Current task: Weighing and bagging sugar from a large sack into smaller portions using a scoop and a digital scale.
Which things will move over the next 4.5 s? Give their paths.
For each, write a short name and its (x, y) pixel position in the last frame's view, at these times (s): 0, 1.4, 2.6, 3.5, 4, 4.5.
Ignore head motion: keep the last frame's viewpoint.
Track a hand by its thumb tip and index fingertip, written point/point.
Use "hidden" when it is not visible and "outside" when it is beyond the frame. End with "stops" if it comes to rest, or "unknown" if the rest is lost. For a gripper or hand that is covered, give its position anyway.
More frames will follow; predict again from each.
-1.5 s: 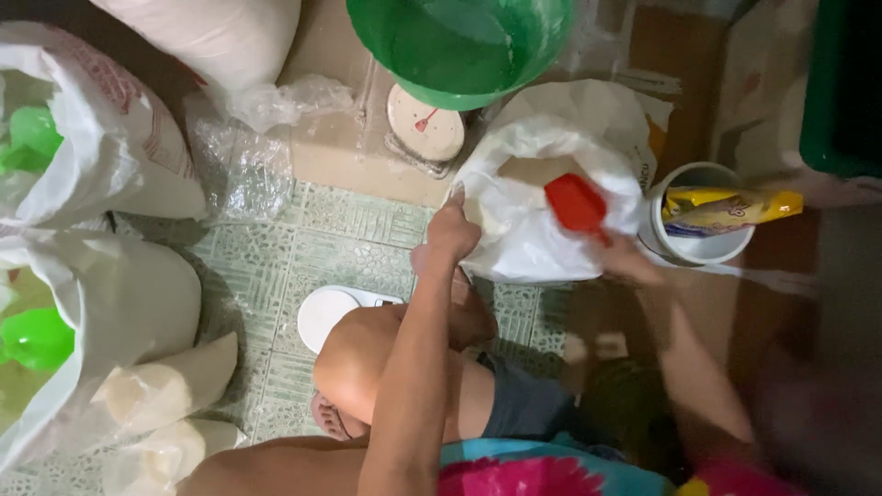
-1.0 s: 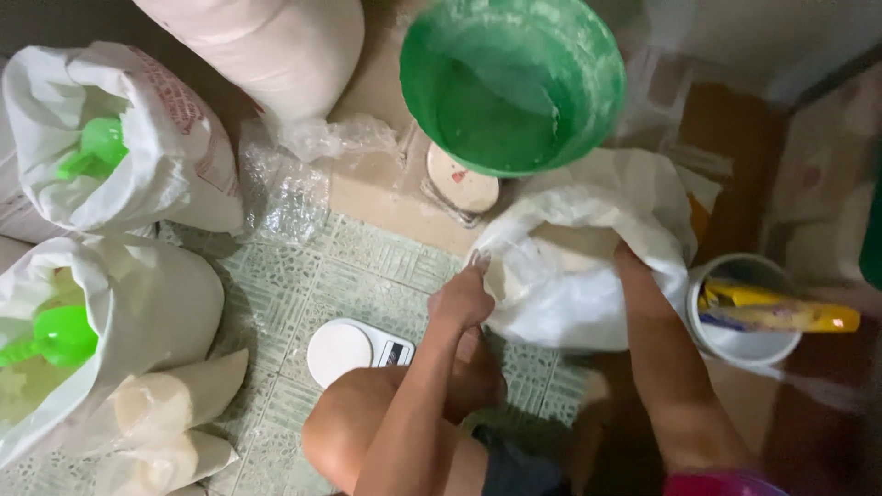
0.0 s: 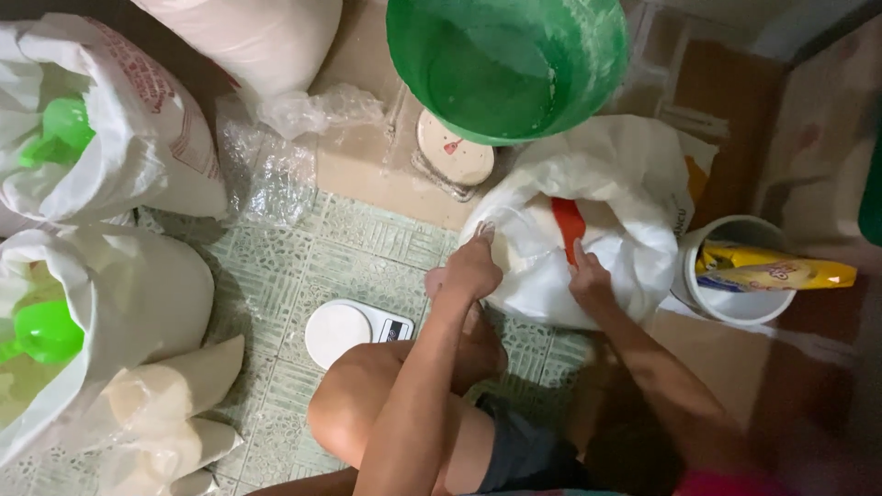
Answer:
red plastic scoop: (568, 222) (559, 212) (611, 254) (528, 229) (600, 229) (587, 227)
left hand: (488, 265)/(488, 241) (496, 268)/(498, 244) (484, 277)/(491, 236) (490, 270)/(492, 227) (486, 264)/(489, 222) (476, 273)/(481, 232)
right hand: (571, 265)/(576, 240) (562, 222)/(557, 229) (650, 299)/(648, 303) (555, 245)/(566, 231) (602, 277)/(617, 259) (581, 220)/(586, 199)

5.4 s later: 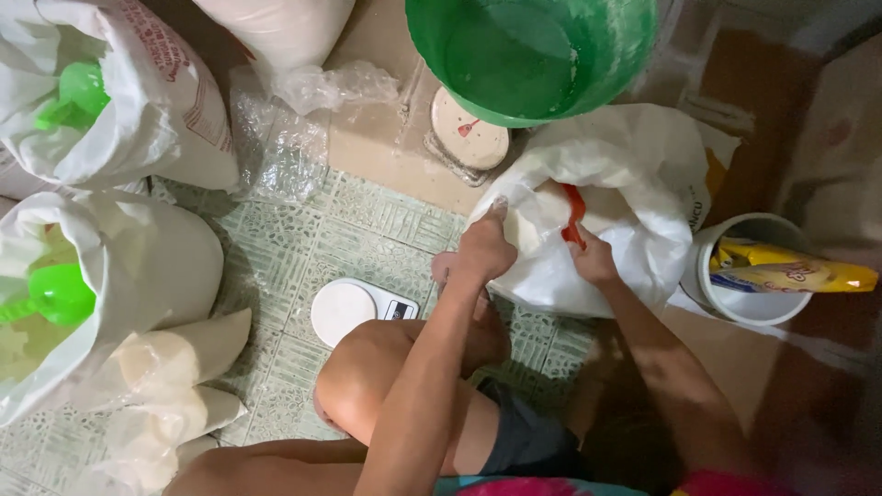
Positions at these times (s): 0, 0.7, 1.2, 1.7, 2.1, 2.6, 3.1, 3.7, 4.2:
red plastic scoop: (568, 208) (561, 217) (566, 203) (576, 210) (581, 219) (611, 227) (533, 231) (618, 238) (607, 247)
clear plastic bag of sugar: (525, 225) (520, 235) (515, 234) (506, 233) (506, 232) (505, 234) (491, 227) (514, 237) (510, 243)
left hand: (495, 250)/(501, 209) (491, 262)/(496, 224) (487, 257)/(485, 221) (476, 256)/(481, 215) (475, 265)/(482, 229) (481, 263)/(482, 223) (492, 260)/(491, 220) (490, 256)/(487, 215) (496, 265)/(491, 233)
right hand: (570, 245)/(576, 225) (562, 247)/(567, 231) (569, 216)/(574, 220) (588, 237)/(583, 237) (597, 262)/(594, 259) (652, 277)/(647, 268) (586, 223)/(600, 238) (675, 259)/(676, 254) (519, 228)/(547, 229)

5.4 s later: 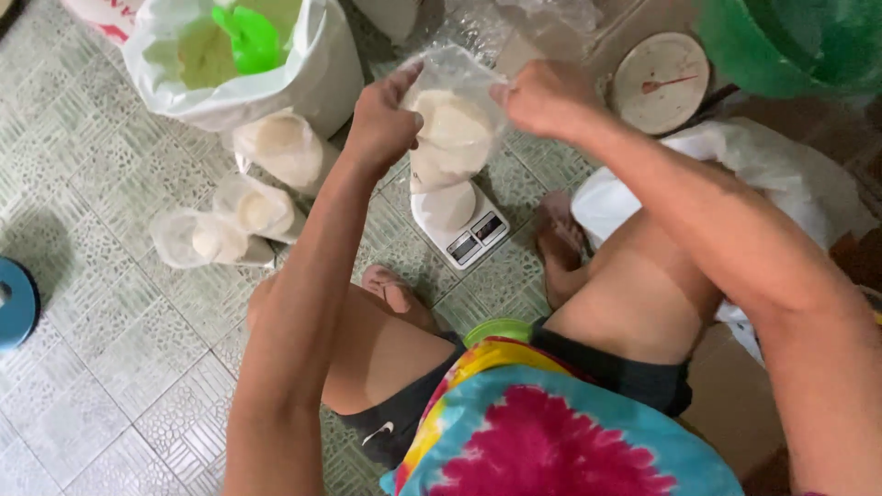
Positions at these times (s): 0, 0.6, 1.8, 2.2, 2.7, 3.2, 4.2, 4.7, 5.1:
red plastic scoop: hidden hidden hidden hidden hidden hidden (702, 228) (683, 223) (685, 218)
clear plastic bag of sugar: (449, 127) (425, 171) (425, 165) (425, 169) (425, 168) (431, 168) (427, 175) stops
left hand: (408, 124)/(421, 70) (393, 179)/(397, 136) (396, 184)/(407, 149) (397, 194)/(405, 157) (406, 184)/(413, 150) (415, 178)/(412, 153) (398, 186)/(394, 159) (396, 190)/(396, 166) (392, 198)/(398, 172)
right hand: (501, 85)/(531, 118) (457, 148)/(480, 162) (458, 146)/(486, 159) (466, 150)/(489, 160) (460, 153)/(486, 164) (461, 103)/(494, 97) (708, 276)/(722, 265) (681, 263)/(691, 250) (686, 262)/(690, 250)

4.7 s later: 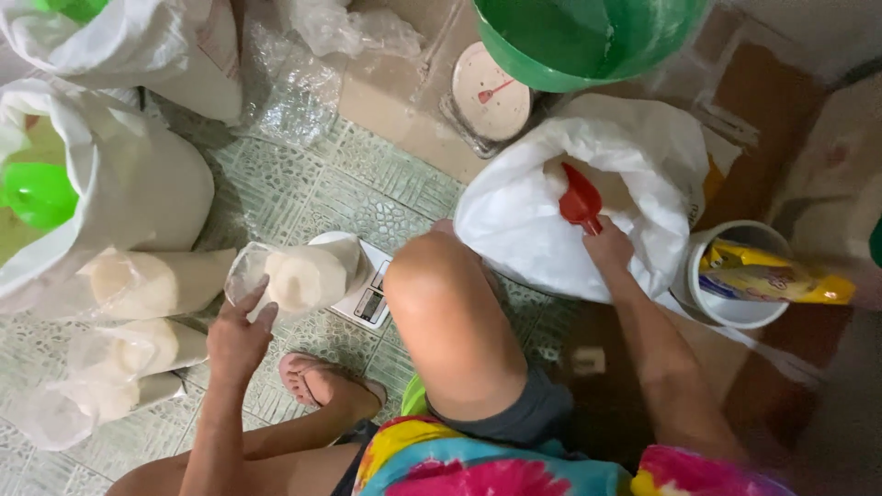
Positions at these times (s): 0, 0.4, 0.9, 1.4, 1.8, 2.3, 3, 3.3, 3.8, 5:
red plastic scoop: (577, 197) (576, 192) (560, 163) (590, 199) (597, 205) (565, 130) (302, 254) (298, 255) (312, 233) (294, 245)
clear plastic bag of sugar: (299, 277) (297, 281) (296, 283) (297, 286) (291, 289) (284, 286) (270, 293) stops
left hand: (270, 308)/(262, 282) (267, 320)/(265, 289) (265, 325)/(262, 293) (263, 322)/(257, 294) (265, 320)/(256, 290) (263, 317)/(251, 282) (261, 324)/(251, 288) (261, 323)/(250, 288) (255, 318)/(241, 285) (256, 314)/(239, 282)
right hand: (589, 236)/(594, 219) (592, 235)/(593, 220) (557, 180)/(557, 180) (579, 250)/(596, 231) (586, 270)/(609, 249) (621, 222)/(609, 178) (375, 231)/(348, 210) (368, 228)/(342, 210) (395, 210)/(358, 185) (374, 223)/(342, 203)

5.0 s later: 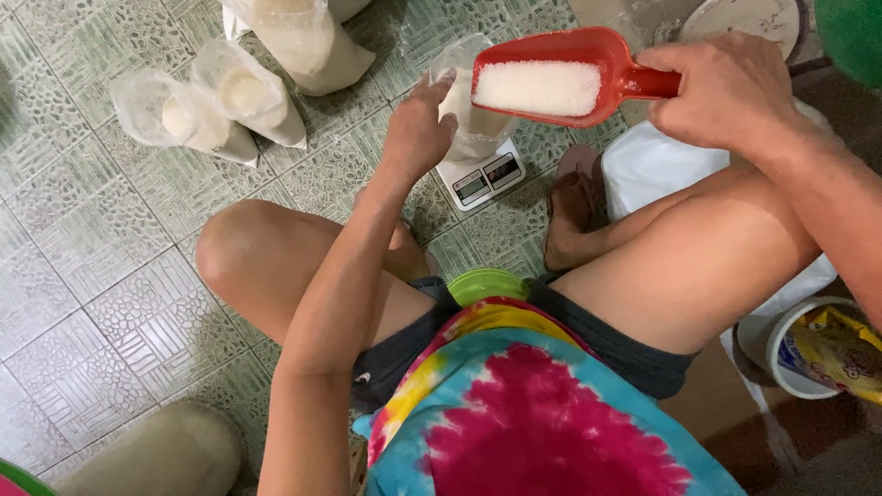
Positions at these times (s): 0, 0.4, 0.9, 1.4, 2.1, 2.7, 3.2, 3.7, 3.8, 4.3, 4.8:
red plastic scoop: (555, 79) (553, 81) (550, 84) (535, 82) (847, 121) (728, 242) (731, 207) (744, 211) (749, 220) (746, 233) (795, 184)
clear plastic bag of sugar: (467, 107) (466, 109) (467, 109) (469, 104) (476, 117) (488, 120) (475, 129) (470, 134) (471, 133) (493, 118) (472, 112)
left hand: (444, 124)/(450, 81) (444, 123)/(449, 84) (445, 127)/(451, 88) (441, 128)/(449, 82) (445, 128)/(447, 88) (447, 136)/(447, 89) (433, 150)/(434, 109) (426, 162)/(431, 121) (427, 158)/(430, 116) (459, 129)/(466, 87) (438, 133)/(444, 93)
right hand: (670, 108)/(647, 68) (666, 111)/(648, 75) (659, 111)/(637, 73) (629, 85)/(631, 78) (862, 247)/outside (734, 282)/(732, 282) (716, 229)/(721, 228) (728, 223)/(737, 220) (724, 237)/(730, 235) (703, 274)/(726, 277) (766, 265)/(799, 242)

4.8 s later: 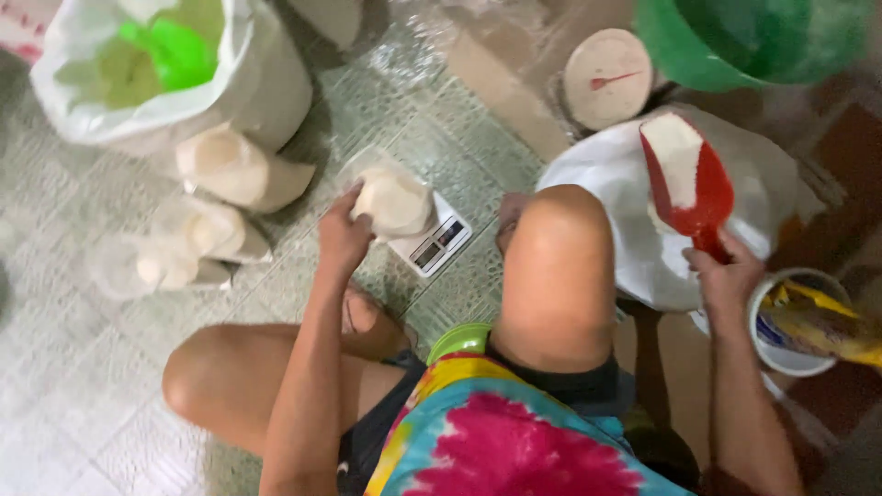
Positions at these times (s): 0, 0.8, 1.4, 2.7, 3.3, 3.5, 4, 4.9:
red plastic scoop: (688, 179) (424, 175) (441, 155) (397, 179) (450, 133) (509, 115) (670, 250) hidden
left hand: (363, 222)/(362, 188) (363, 224)/(359, 186) (362, 216)/(357, 182) (361, 214)/(355, 183) (359, 214)/(354, 181) (358, 211)/(353, 183) (355, 217)/(353, 186) (375, 225)/(377, 200)
right hand: (691, 255)/(712, 227) (498, 164)/(485, 146) (524, 152)/(504, 118) (460, 149)/(458, 143) (550, 138)/(532, 97) (609, 154)/(595, 124) (667, 294)/(668, 295) unknown

